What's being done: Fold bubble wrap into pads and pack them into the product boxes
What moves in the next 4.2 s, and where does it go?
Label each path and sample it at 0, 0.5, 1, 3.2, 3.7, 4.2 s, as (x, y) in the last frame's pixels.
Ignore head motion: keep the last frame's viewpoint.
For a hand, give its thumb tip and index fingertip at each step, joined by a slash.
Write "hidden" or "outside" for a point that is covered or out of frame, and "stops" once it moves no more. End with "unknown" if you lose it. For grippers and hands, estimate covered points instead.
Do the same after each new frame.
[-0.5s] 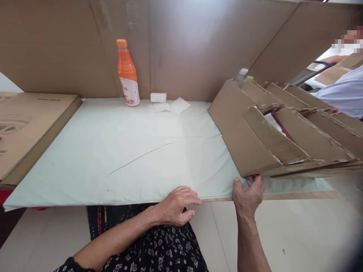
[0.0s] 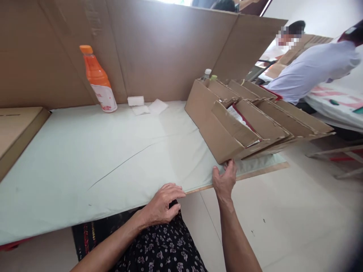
bunch of folded bubble wrap: hidden hidden hidden (184, 118) (169, 127) (211, 127)
left hand: (177, 207)/(187, 199) (177, 216)/(187, 206) (177, 210)/(186, 203) (187, 123)/(187, 116) (175, 128)/(168, 121) (211, 119)/(204, 112)
right hand: (214, 167)/(228, 157) (222, 169)/(227, 161) (238, 127)/(240, 125) (219, 88)/(211, 95) unknown

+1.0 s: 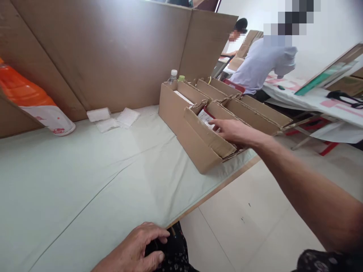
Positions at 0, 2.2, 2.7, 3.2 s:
bunch of folded bubble wrap: hidden (149, 134) (139, 143) (179, 144)
left hand: (158, 257)/(169, 239) (154, 140)/(153, 130) (145, 143)/(138, 134) (178, 135)/(170, 125)
right hand: (211, 131)/(212, 127) (180, 96)/(174, 104) unknown

